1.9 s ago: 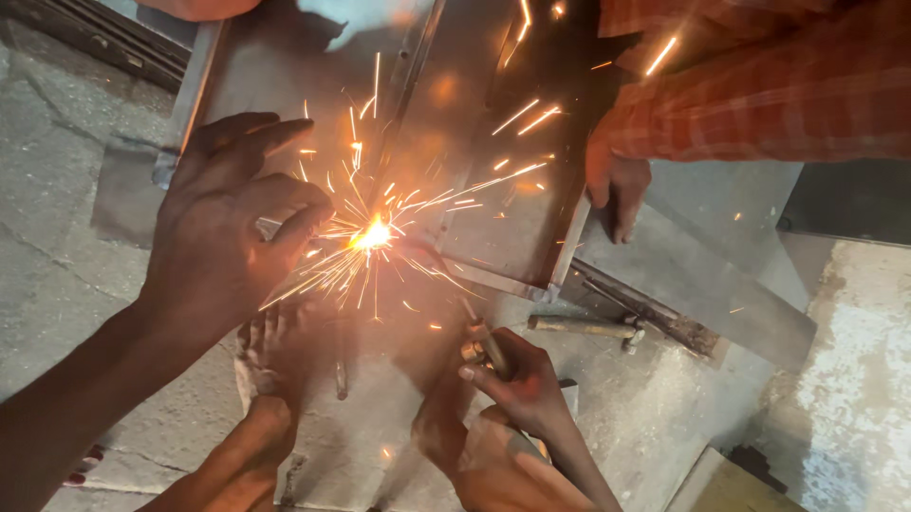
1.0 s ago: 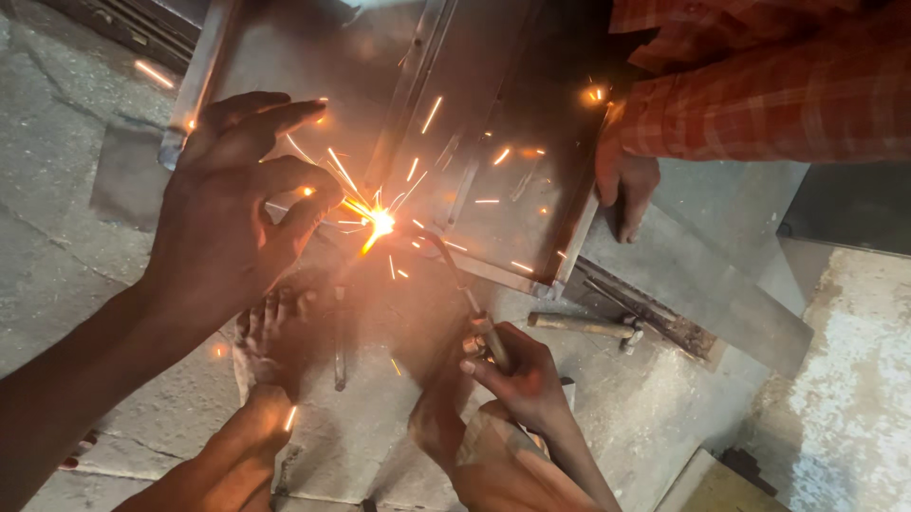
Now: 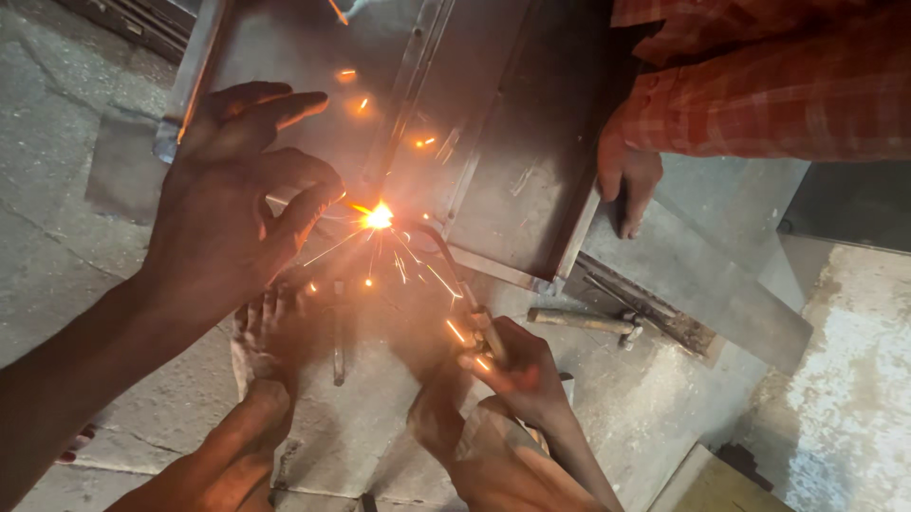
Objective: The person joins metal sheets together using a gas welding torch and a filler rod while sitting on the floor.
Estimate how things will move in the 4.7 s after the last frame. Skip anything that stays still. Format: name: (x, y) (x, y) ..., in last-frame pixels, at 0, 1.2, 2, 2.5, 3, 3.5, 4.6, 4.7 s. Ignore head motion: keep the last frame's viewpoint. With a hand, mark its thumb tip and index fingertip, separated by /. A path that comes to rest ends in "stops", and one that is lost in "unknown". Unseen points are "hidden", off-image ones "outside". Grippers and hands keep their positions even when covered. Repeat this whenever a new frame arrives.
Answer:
gas welding torch: (478, 313) (480, 313) (477, 313) (479, 314) (476, 314) (478, 311) (514, 308) (541, 300)
thin metal filler rod: (352, 205) (354, 202) (356, 202) (358, 194) (358, 200) (354, 198) (336, 139) (266, 82)
left hand: (318, 194)/(323, 183) (330, 191)/(326, 182) (324, 190)/(330, 182) (321, 190)/(327, 182) (325, 192)/(329, 180) (328, 192)/(331, 182) (290, 149)/(281, 137) (205, 97)/(190, 81)
right hand: (465, 362)/(468, 331) (467, 359)/(468, 326) (464, 361)/(467, 328) (465, 359)/(467, 324) (463, 361)/(466, 332) (463, 358)/(466, 328) (502, 339)/(502, 322) (525, 329)/(524, 324)

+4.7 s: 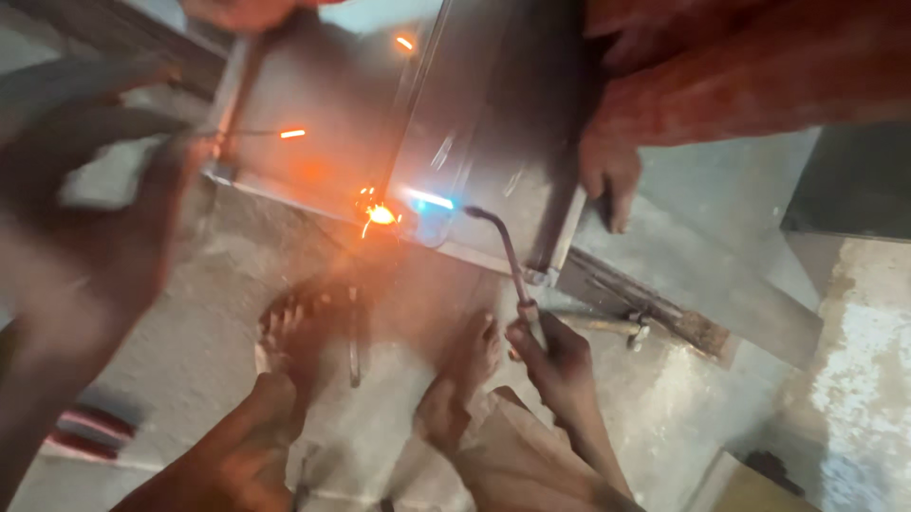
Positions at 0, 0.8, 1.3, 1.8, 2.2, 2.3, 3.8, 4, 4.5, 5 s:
gas welding torch: (527, 307) (572, 259) (721, 302) (853, 337) (883, 353) (879, 362) (559, 375) (563, 371) stops
thin metal filler rod: (251, 132) outside outside outside outside outside (477, 274) (478, 276) (477, 273) (482, 270)
left hand: (199, 150)/(185, 138) (120, 137)/(70, 133) (153, 171)/(139, 170) (130, 162)/(118, 162) (110, 144)/(95, 138) (107, 140)/(93, 134) (437, 307)/(458, 290) (449, 310)/(462, 300) (456, 305)/(456, 299) (455, 297)/(463, 293)
right hand: (514, 336)/(514, 332) (551, 293)/(547, 279) (689, 323)/(667, 318) (800, 353)/(765, 360) (820, 373)/(781, 373) (822, 376)/(783, 371) (550, 411)/(555, 384) stops

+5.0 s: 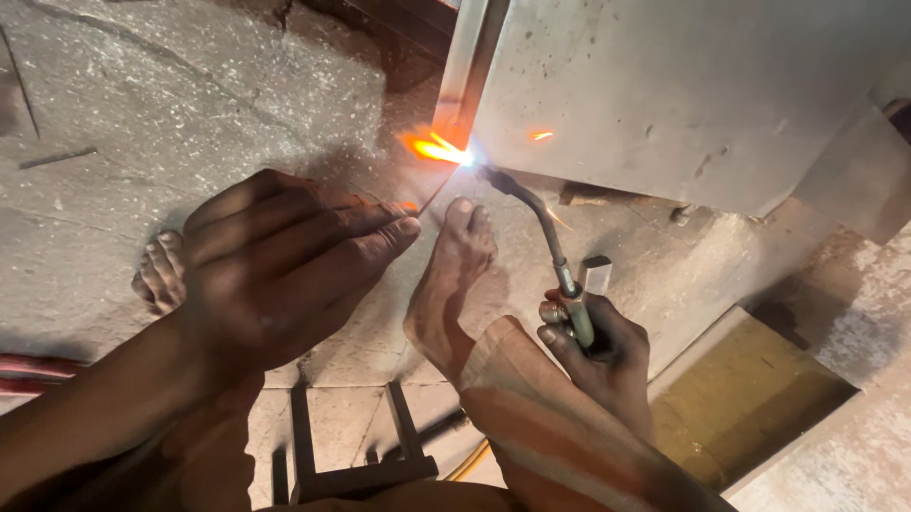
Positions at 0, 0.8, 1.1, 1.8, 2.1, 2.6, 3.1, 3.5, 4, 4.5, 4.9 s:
left hand: (392, 239)/(402, 234) (392, 248)/(396, 243) (400, 238)/(386, 248) (383, 235)/(396, 234) (384, 248)/(389, 235) (390, 248)/(399, 233) (401, 232)/(398, 224) (380, 244)/(387, 236) (389, 254)/(404, 229) (392, 241)/(403, 230) (383, 225)/(387, 217)

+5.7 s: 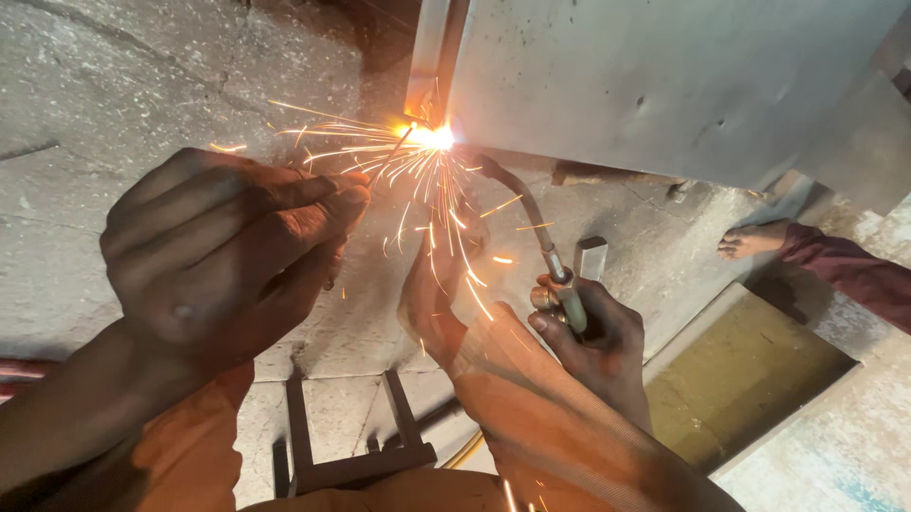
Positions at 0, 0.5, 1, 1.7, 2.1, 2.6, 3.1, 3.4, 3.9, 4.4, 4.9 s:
gas welding torch: (561, 279) (558, 279) (671, 267) (724, 242) (555, 224) (494, 213) (493, 218) stops
thin metal filler rod: (391, 154) (382, 158) (395, 139) (264, 157) (173, 169) (205, 175) (185, 185) (193, 187) (178, 187) stops
left hand: (351, 201)/(331, 214) (338, 197)/(330, 212) (323, 192)/(326, 198) (298, 210)/(308, 194) (221, 239)/(222, 209) (186, 266)/(199, 245) (173, 270)/(185, 253) (182, 273)/(179, 284) (169, 266)/(175, 275) (181, 252)/(166, 272) (166, 255)/(167, 250)
right hand: (539, 316)/(550, 280) (537, 316)/(546, 280) (651, 293)/(666, 284) (712, 281)/(726, 252) (568, 271)/(565, 222) (487, 259)/(483, 216) (484, 265)/(485, 239) (484, 262)/(488, 241) (485, 263)/(489, 240) (480, 268)/(483, 247) (479, 267)/(483, 246)

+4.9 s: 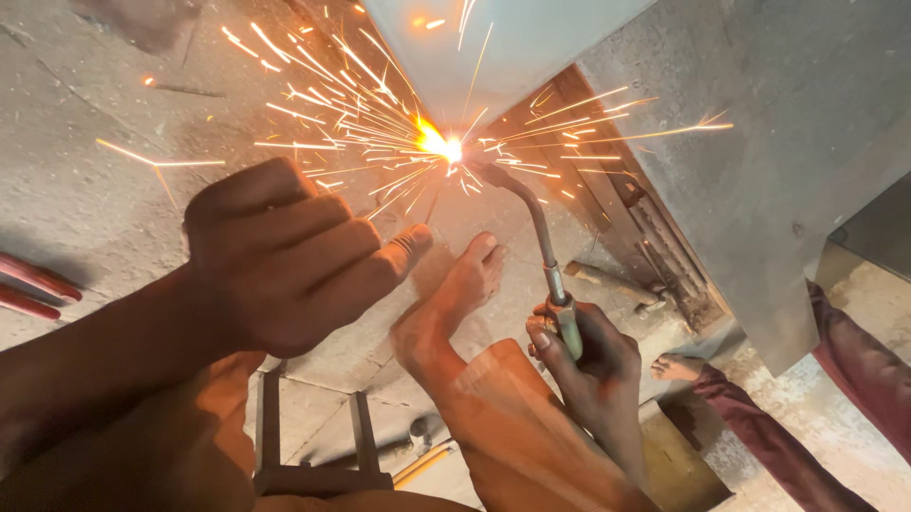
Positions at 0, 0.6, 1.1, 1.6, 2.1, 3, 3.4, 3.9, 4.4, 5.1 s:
thin metal filler rod: (436, 195) (437, 197) (435, 199) (400, 161) (416, 193) (424, 189) (425, 191) (419, 190) (411, 174) (399, 167)
left hand: (402, 243)/(399, 239) (405, 242)/(376, 253) (398, 245)/(389, 249) (356, 224)/(367, 202) (380, 219)/(326, 263) (395, 217)/(350, 251) (391, 223)/(346, 255) (379, 236)/(341, 254) (365, 226)/(344, 238) (349, 227)/(351, 223)

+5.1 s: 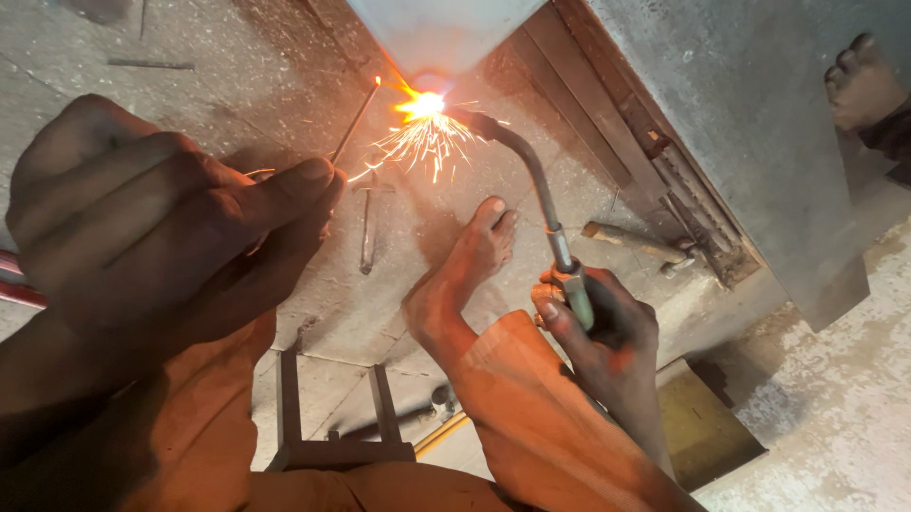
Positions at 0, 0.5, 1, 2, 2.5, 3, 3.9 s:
gas welding torch: (568, 272) (569, 282) (572, 269) (560, 261) (569, 279) (568, 275) (726, 206)
thin metal filler rod: (356, 122) (338, 122) (338, 115) (310, 115) (327, 124) (335, 127) hidden
left hand: (306, 199)/(303, 194) (285, 210)/(297, 185) (293, 214)/(295, 185) (276, 214)/(286, 181) (290, 209)/(284, 195) (294, 204)/(255, 219) (47, 115)/(75, 138)
right hand: (548, 306)/(554, 286) (544, 306)/(552, 279) (547, 298)/(556, 270) (539, 291)/(548, 261) (545, 300)/(557, 271) (543, 298)/(551, 272) (723, 186)/(728, 172)

